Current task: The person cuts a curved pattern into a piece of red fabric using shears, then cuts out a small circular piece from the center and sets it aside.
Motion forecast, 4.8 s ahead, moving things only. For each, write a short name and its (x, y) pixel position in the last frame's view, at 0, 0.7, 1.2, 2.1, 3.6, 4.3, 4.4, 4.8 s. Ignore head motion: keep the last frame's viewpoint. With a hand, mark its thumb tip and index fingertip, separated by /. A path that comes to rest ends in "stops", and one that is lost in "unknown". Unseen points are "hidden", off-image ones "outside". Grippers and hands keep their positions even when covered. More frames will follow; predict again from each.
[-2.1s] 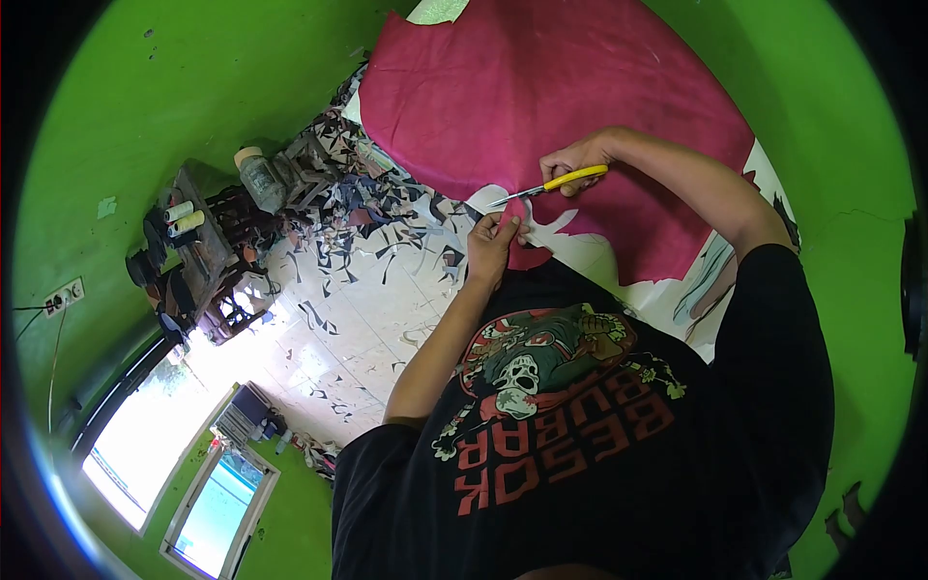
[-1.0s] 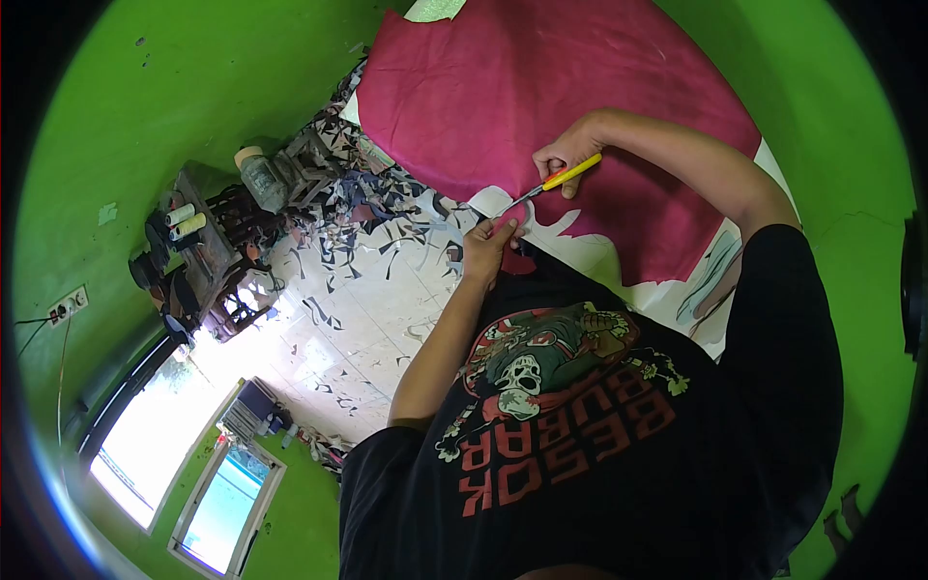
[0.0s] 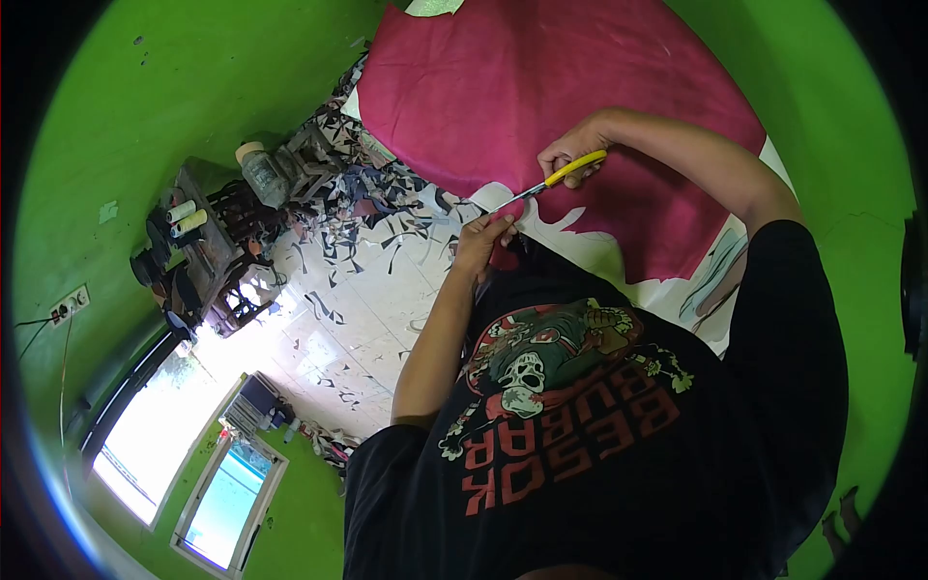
shears with yellow and orange handles: (544, 186) (541, 188) (539, 188) (531, 199) (680, 179) (688, 217) (686, 224) (692, 244)
small curved red fabric piece: (503, 249) (499, 250) (499, 252) (501, 258) (620, 131) (661, 157) (661, 170) (662, 184)
left hand: (510, 216)/(514, 220) (510, 218)/(513, 222) (505, 218)/(509, 220) (508, 227)/(510, 225) (626, 155)/(629, 136) (657, 157)/(649, 180) (663, 171)/(661, 183) (667, 159)/(661, 166)
right hand: (565, 190)/(556, 183) (571, 196)/(551, 186) (570, 197)/(548, 185) (557, 215)/(531, 194) (650, 176)/(665, 179) (657, 211)/(682, 214) (654, 219)/(681, 223) (663, 235)/(687, 237)

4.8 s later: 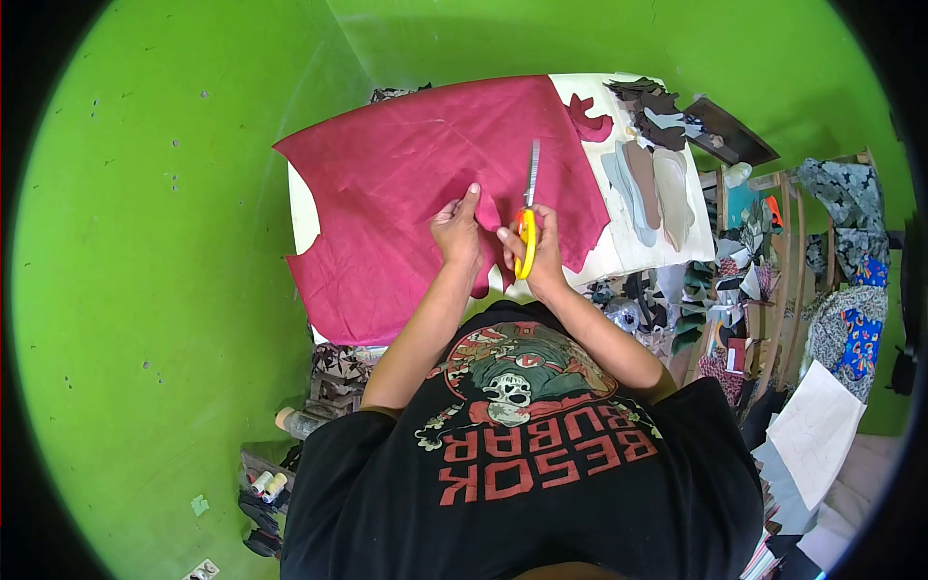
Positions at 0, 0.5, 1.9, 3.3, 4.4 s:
shears with yellow and orange handles: (528, 212) (526, 243) (528, 218) (522, 218) (532, 212)
small curved red fabric piece: (484, 206) (479, 179) (482, 160) (480, 151) (496, 148)
left hand: (469, 192)/(472, 198) (485, 187)/(484, 196) (500, 174)/(489, 183) (498, 169)/(486, 171) (514, 171)/(498, 177)
right hand: (502, 231)/(525, 211) (536, 258)/(518, 237) (527, 229)/(518, 213) (513, 240)/(511, 220) (526, 229)/(521, 212)

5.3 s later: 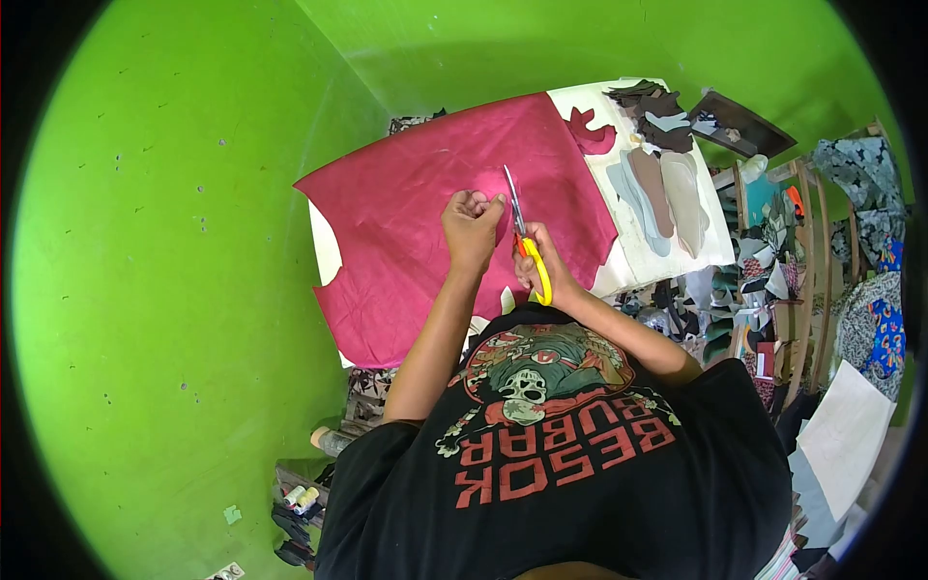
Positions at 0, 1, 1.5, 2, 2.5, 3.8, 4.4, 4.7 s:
shears with yellow and orange handles: (523, 236) (531, 237) (534, 238) (534, 237) (537, 240) stops
small curved red fabric piece: (484, 180) (494, 179) (496, 181) (493, 179) (499, 183) (508, 188) stops
left hand: (500, 196)/(486, 198) (507, 190)/(497, 206) (516, 193)/(506, 211) (508, 187)/(499, 210) (514, 192)/(502, 216) (521, 198)/(508, 222) stops
right hand: (514, 257)/(517, 238) (521, 262)/(527, 233) (525, 259)/(530, 234) (525, 263)/(532, 239) (527, 261)/(532, 241) (551, 261)/(530, 240) (534, 259)/(535, 240) (538, 257)/(535, 240)

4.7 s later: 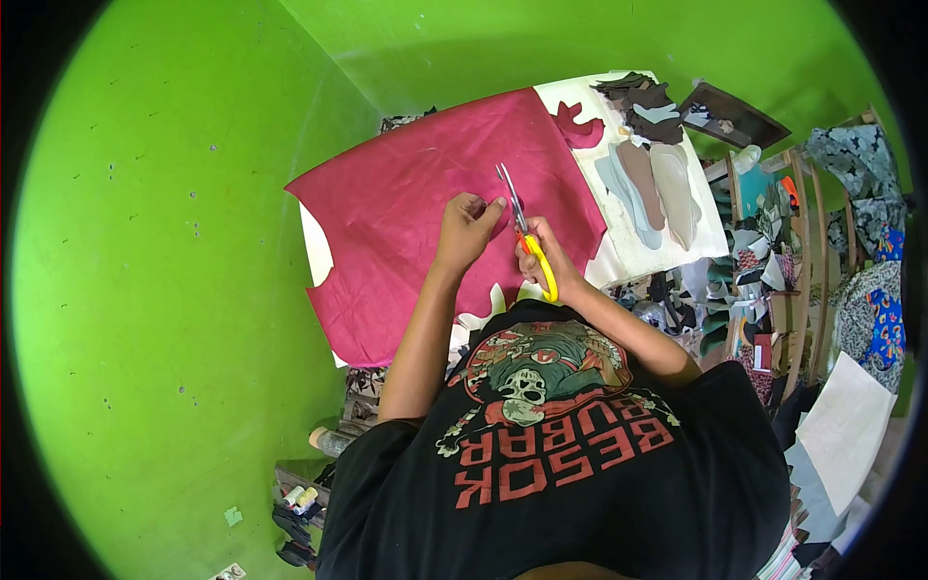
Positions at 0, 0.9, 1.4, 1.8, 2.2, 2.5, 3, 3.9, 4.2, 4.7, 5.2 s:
shears with yellow and orange handles: (525, 233) (523, 235) (523, 235) (522, 234) (523, 234) (524, 232) (556, 210) (549, 186) (532, 193) (566, 179) (563, 175)
small curved red fabric piece: (493, 188) (492, 187) (492, 191) (491, 185) (490, 186) (492, 187) (484, 186) (504, 196) (506, 212) (519, 211) (511, 221)
left hand: (500, 198)/(484, 220) (504, 198)/(490, 218) (505, 202)/(493, 224) (503, 193)/(491, 220) (506, 196)/(491, 222) (507, 197)/(494, 223) (479, 180)/(485, 210) (499, 207)/(483, 191) (490, 209)/(461, 177) (507, 211)/(510, 208) (509, 197)/(515, 195)
right hand: (520, 252)/(517, 235) (518, 246)/(517, 239) (515, 250)/(517, 239) (516, 251)/(517, 236) (517, 254)/(517, 240) (517, 249)/(517, 236) (526, 227)/(543, 205) (520, 213)/(538, 178) (530, 233)/(527, 193) (538, 210)/(553, 175) (539, 202)/(550, 179)

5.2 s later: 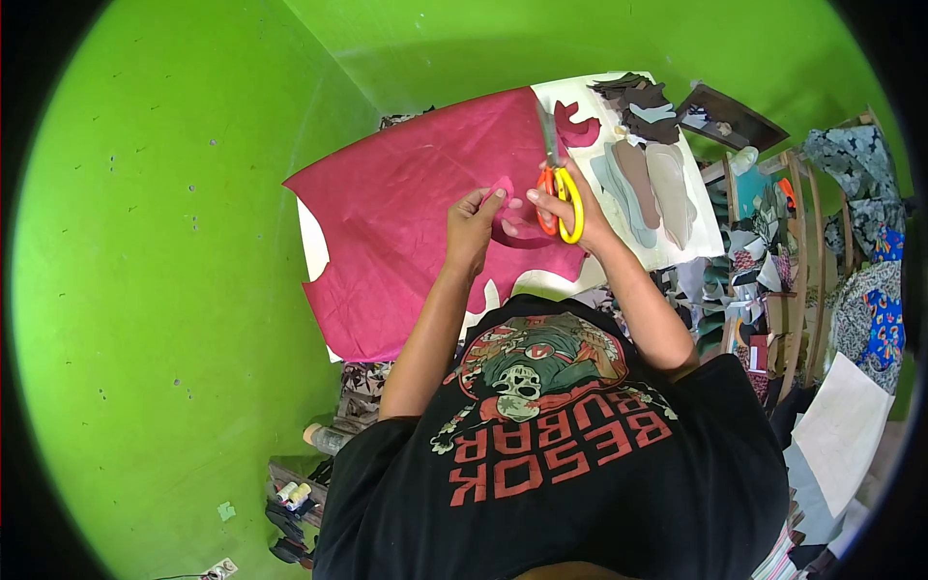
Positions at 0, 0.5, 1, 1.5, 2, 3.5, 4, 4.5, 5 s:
shears with yellow and orange handles: (555, 170) (538, 212) (536, 218) (531, 223) (532, 221) (565, 186) (563, 194) (561, 184) (570, 194)
small curved red fabric piece: (505, 215) (505, 221) (504, 223) (501, 227) (504, 230) (528, 235) (515, 231) (513, 223) (498, 195)
left hand: (502, 191)/(508, 190) (506, 188)/(508, 190) (503, 191)/(505, 195) (499, 193)/(500, 202) (504, 201)/(506, 205) (525, 221)/(530, 199) (501, 214)/(506, 187) (487, 205)/(525, 211) (495, 234)/(501, 177)
right hand: (531, 195)/(543, 173) (535, 229)/(533, 218) (530, 238)/(534, 224) (526, 246)/(531, 229) (526, 246)/(531, 230) (541, 195)/(550, 180) (542, 228)/(545, 192) (542, 225)/(550, 185) (545, 211)/(559, 191)

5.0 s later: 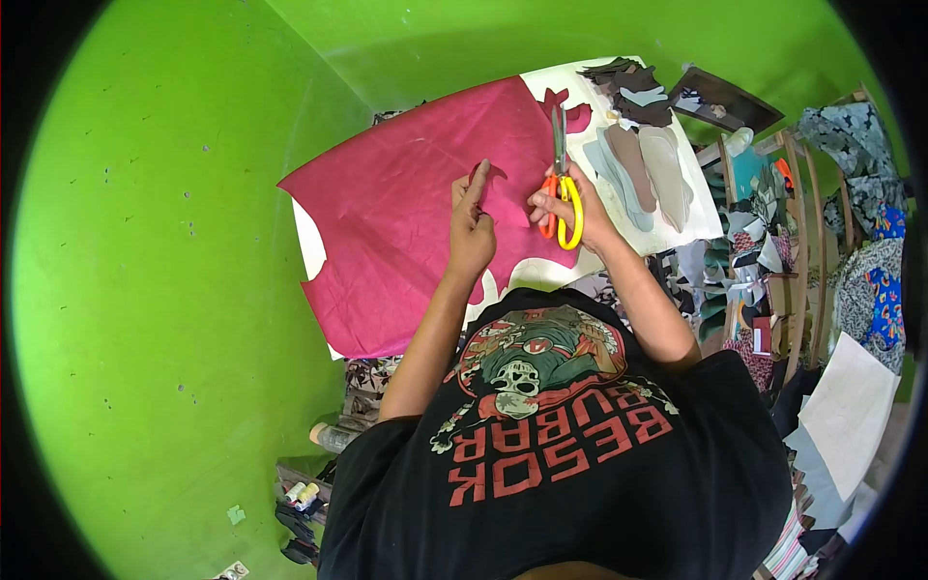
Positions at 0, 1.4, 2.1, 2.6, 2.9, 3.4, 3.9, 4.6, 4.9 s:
shears with yellow and orange handles: (561, 178) (555, 203) (502, 249) stops
small curved red fabric piece: (487, 183) (473, 222) (445, 248) (474, 232) (518, 195) (566, 114) (557, 102) stops
left hand: (486, 222)/(490, 165) (477, 227)/(468, 207) (452, 261)/(448, 246) (474, 240)/(467, 224) (520, 206)/(520, 201) (489, 217)/(486, 208) (488, 258)/(486, 254) (455, 312)/(455, 306) (430, 340)/(431, 347)
right hand: (535, 197)/(549, 175) (533, 206)/(540, 213) (503, 261)/(510, 242) (498, 248)/(500, 239) (538, 191)/(539, 191) (576, 111)/(582, 111) (564, 133)/(560, 100) (532, 182)/(531, 178) (513, 271)/(507, 253)

